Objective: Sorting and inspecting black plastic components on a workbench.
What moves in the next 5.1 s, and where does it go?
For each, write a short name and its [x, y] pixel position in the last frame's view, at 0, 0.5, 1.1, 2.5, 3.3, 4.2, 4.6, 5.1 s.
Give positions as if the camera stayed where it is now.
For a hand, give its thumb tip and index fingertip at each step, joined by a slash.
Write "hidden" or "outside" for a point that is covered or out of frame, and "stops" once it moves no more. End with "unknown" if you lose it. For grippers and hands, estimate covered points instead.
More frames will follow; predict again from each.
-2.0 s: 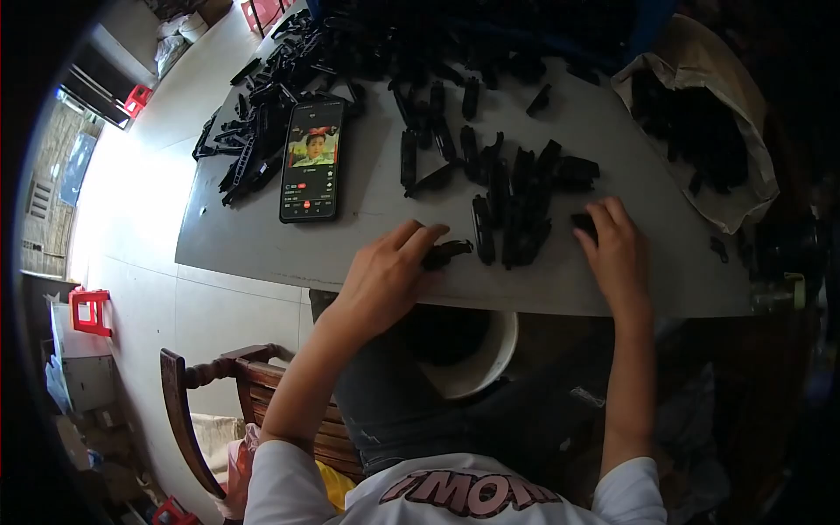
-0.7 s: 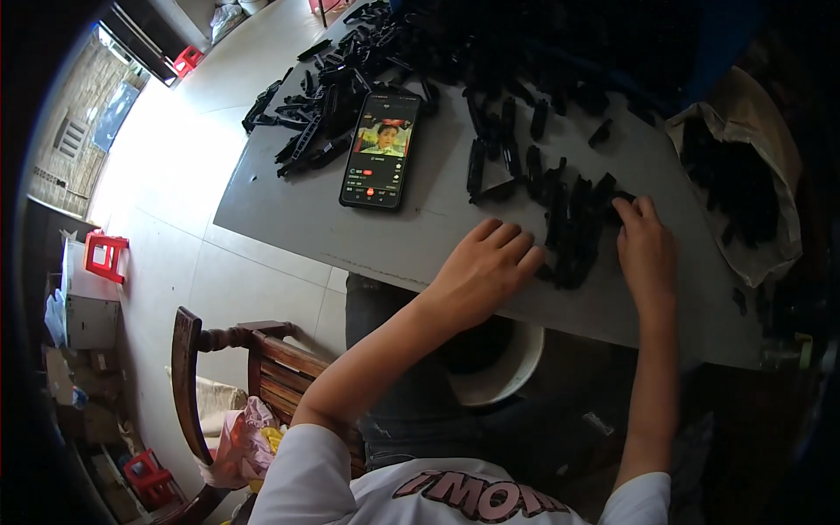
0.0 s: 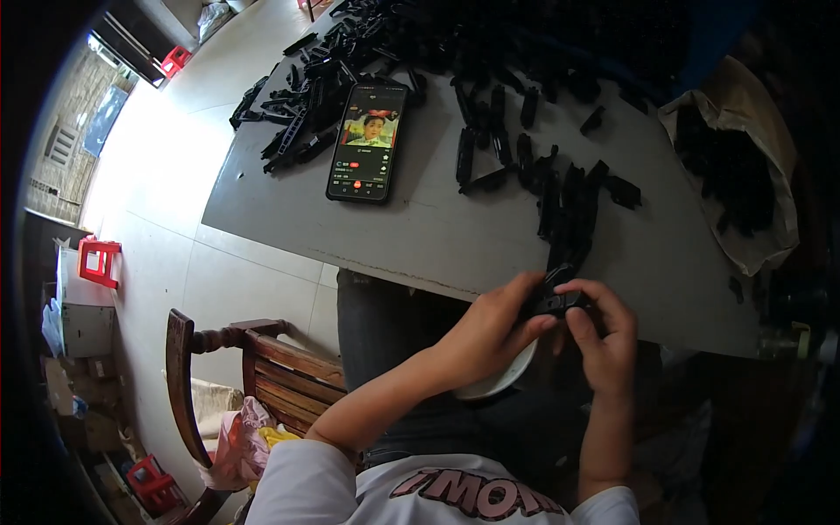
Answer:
black plastic lever: [542, 291] [530, 340] hidden hidden hidden hidden hidden hidden
black plastic cover: [567, 303] [547, 350] hidden hidden hidden hidden hidden hidden
black plastic lever: [487, 180] [487, 180] [505, 183] [469, 217] [569, 303] hidden hidden hidden
black plastic cover: [623, 192] [623, 192] [623, 194] [627, 195] [578, 325] hidden hidden hidden
black plastic lever: hidden hidden hidden [550, 244] [550, 244] [528, 234] [550, 269] [586, 298]
black plastic cover: hidden hidden hidden hidden [587, 246] [608, 286] [576, 290] [609, 295]
left hand: [544, 324]/[540, 271] [507, 365]/[519, 327] [490, 208]/[488, 181] [463, 237]/[458, 217] [541, 339]/[552, 291] [512, 251]/[518, 233] [543, 294]/[545, 270] [546, 285]/[549, 251]
right hand: [563, 315]/[564, 285] [516, 353]/[532, 332] [628, 217]/[633, 202] [623, 208]/[638, 198] [564, 327]/[588, 282] [587, 286]/[603, 268] [574, 296]/[582, 270] [603, 279]/[609, 258]

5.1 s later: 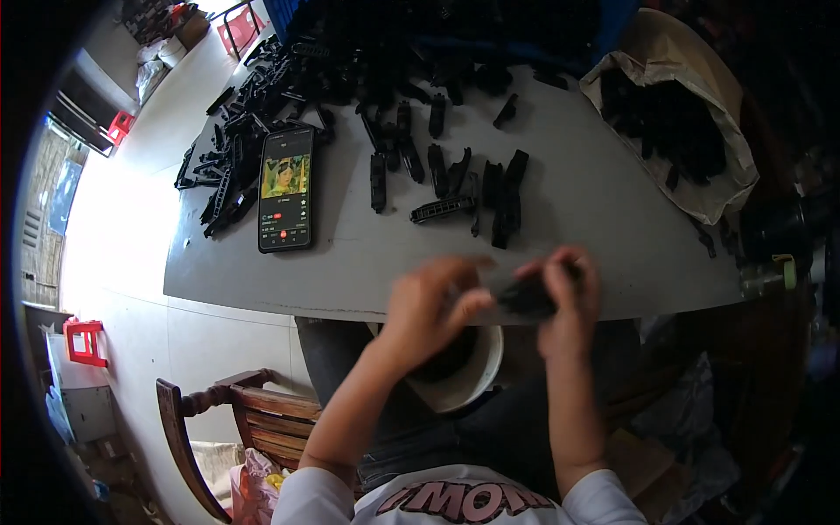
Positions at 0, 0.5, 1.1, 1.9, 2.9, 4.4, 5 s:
black ribbed plastic lever: [444, 207] [402, 230] [480, 283] hidden hidden hidden hidden
black plastic cover: [504, 222] [541, 216] [511, 307] hidden hidden hidden hidden
black plastic lever: hidden [490, 225] [490, 225] [486, 220] [506, 286] hidden hidden
black plastic lever: [458, 172] [458, 172] [458, 172] [458, 172] [458, 172] [500, 281] [487, 280]
black plastic cover: [492, 184] [492, 184] [492, 184] [492, 184] [492, 184] [520, 304] [512, 295]
left hand: [479, 292]/[475, 257] [394, 217]/[404, 206] [488, 320]/[472, 269] [465, 259]/[471, 230] [502, 316]/[499, 272] [497, 322]/[486, 292] [487, 313]/[483, 274]
right hand: [533, 274]/[538, 251] [540, 224]/[534, 197] [511, 317]/[509, 293] [496, 263]/[489, 239] [515, 297]/[509, 254] [504, 296]/[516, 265] [495, 296]/[510, 278]

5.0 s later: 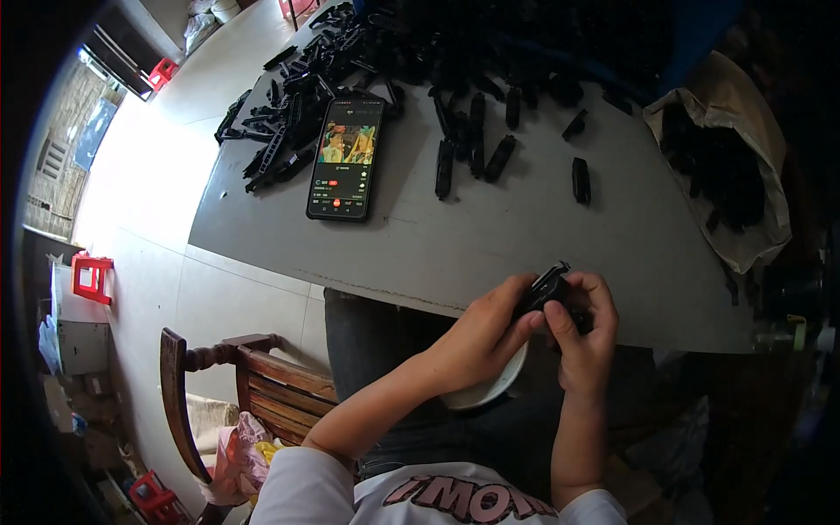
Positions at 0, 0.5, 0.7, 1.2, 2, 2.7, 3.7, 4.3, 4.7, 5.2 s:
black plastic lever: [542, 286] [547, 301] [601, 235] [564, 208] hidden hidden hidden hidden hidden hidden
black plastic cover: [567, 306] [573, 305] [625, 229] hidden hidden hidden hidden hidden hidden hidden
black plastic lever: [444, 169] [444, 169] [444, 169] [451, 208] [485, 348] hidden hidden hidden hidden hidden
black plastic cover: [580, 181] [580, 181] [580, 181] [591, 211] [522, 352] hidden hidden hidden hidden hidden
bunch of black plastic levers: hidden hidden hidden hidden hidden [509, 124] [540, 139] [480, 185] [496, 172] [496, 172]
bunch of black plastic covers: hidden hidden hidden hidden hidden [707, 171] [646, 181] [593, 210] [593, 201] [593, 201]
black plastic lever: hidden hidden hidden hidden hidden hidden hidden [547, 236] [556, 249] [539, 268]
left hand: [539, 318]/[539, 280] [535, 326]/[538, 288] [482, 209]/[456, 186] [451, 234]/[448, 204] [479, 367]/[484, 334] [547, 131]/[536, 71] [581, 156]/[569, 113] [530, 204]/[523, 151] [526, 262]/[561, 235] [510, 287]/[521, 260]
right hand: [550, 303]/[563, 289] [553, 305]/[557, 279] [595, 215]/[603, 206] [567, 199]/[566, 189] [491, 354]/[506, 331] [699, 170]/[716, 163] [647, 162]/[656, 151] [608, 186]/[618, 171] [604, 261]/[613, 242] [605, 270]/[620, 255]

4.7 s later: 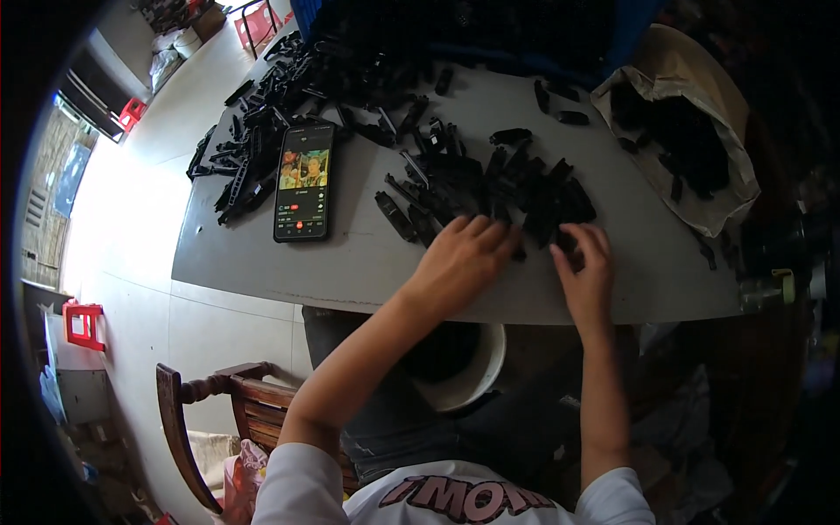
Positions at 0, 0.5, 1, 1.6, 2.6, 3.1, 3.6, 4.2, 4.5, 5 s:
black plastic lever: [512, 241] [498, 262] [467, 292] [477, 308] [489, 330] hidden hidden hidden hidden hidden
black plastic cover: [568, 244] [578, 251] [546, 282] [501, 322] [490, 347] hidden hidden hidden hidden hidden
black plastic lever: [395, 217] [395, 217] [395, 217] [395, 217] [395, 217] [400, 219] [408, 281] [488, 322] [483, 316] [490, 323]
black plastic cover: hidden hidden hidden hidden [544, 233] [554, 239] [551, 245] [493, 335] [481, 337] [493, 337]
left hand: [485, 257]/[515, 227] [474, 283]/[479, 256] [470, 301]/[482, 289] [469, 326]/[482, 287] [487, 367]/[483, 324] [391, 237]/[403, 205] [427, 299]/[412, 270] [490, 346]/[483, 303] [486, 353]/[483, 314] [484, 357]/[484, 320]
right hand: [564, 246]/[570, 226] [568, 255]/[581, 239] [550, 293]/[554, 261] [497, 333]/[499, 306] [484, 343]/[509, 311] [564, 249]/[559, 226] [563, 258]/[558, 237] [500, 336]/[511, 311] [489, 342]/[510, 300] [500, 338]/[508, 308]

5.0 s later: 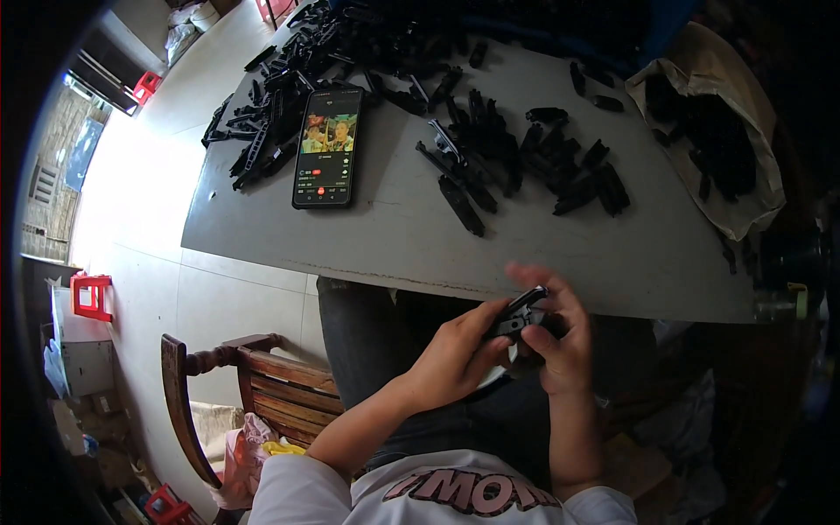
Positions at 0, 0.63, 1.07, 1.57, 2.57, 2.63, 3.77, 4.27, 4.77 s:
black plastic lever: [461, 206] [449, 207] [471, 245] [514, 292] hidden hidden hidden hidden hidden
black plastic cover: [575, 198] [572, 202] [533, 297] [537, 319] hidden hidden hidden hidden hidden
black plastic lever: hidden [436, 163] [436, 163] [436, 163] [425, 168] [430, 172] [521, 278] hidden hidden
black plastic cover: hidden hidden hidden [575, 183] [576, 186] [580, 196] [545, 295] [629, 254] hidden
black plastic lever: hidden [473, 188] [473, 188] [473, 188] [473, 188] [473, 188] [473, 188] [482, 192] [447, 222]
black plastic cover: hidden hidden hidden hidden hidden hidden [611, 184] [611, 184] [595, 211]
left hand: [508, 343]/[510, 303] [434, 231]/[432, 206] [488, 274]/[466, 227] [513, 325]/[506, 280] [435, 187]/[433, 173] [429, 191]/[421, 179] [527, 315]/[524, 271] [477, 212]/[477, 180] [450, 244]/[443, 207]
right hand: [529, 324]/[537, 292] [587, 214]/[587, 195] [532, 313]/[527, 282] [526, 321]/[536, 305] [587, 203]/[589, 183] [587, 205]/[590, 184] [542, 299]/[545, 262] [613, 234]/[616, 223] [590, 218]/[601, 203]

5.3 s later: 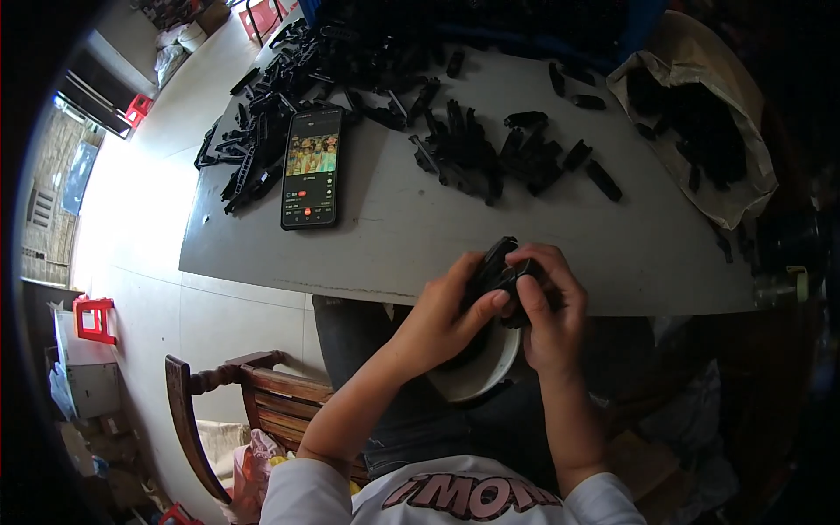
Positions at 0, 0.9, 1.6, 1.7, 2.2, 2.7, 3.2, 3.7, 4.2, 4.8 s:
black plastic lever: [488, 269] [513, 287] [515, 300] [516, 307] hidden hidden hidden hidden hidden hidden
black plastic cover: [516, 282] [526, 305] [525, 318] [529, 318] hidden hidden hidden hidden hidden hidden
black ribbed plastic lever: hidden hidden hidden [431, 161] [455, 156] [422, 212] [497, 283] [465, 344] hidden hidden
black plastic cover: [604, 180] [604, 180] [604, 180] [604, 180] [605, 181] [537, 270] [510, 307] hidden hidden hidden
black plastic lever: hidden hidden hidden hidden [471, 195] [471, 195] [471, 195] [471, 195] [433, 218] [498, 263]
black plastic cover: hidden hidden hidden hidden hidden [544, 180] [544, 180] [544, 180] [537, 203] [513, 276]
left hand: [502, 295]/[488, 254] [508, 328]/[512, 281] [508, 342]/[505, 298] [511, 341]/[510, 296] [433, 178]/[424, 163] [407, 225]/[405, 200] [493, 327]/[485, 283] [474, 315]/[475, 269] [427, 242]/[426, 216] [499, 302]/[494, 263]
right hand: [521, 285]/[519, 247] [521, 316]/[511, 262] [514, 324]/[530, 291] [522, 318]/[520, 294] [616, 196]/[623, 182] [545, 275]/[546, 247] [509, 316]/[525, 294] [512, 311]/[509, 282] [547, 222]/[550, 197] [518, 287]/[529, 251]

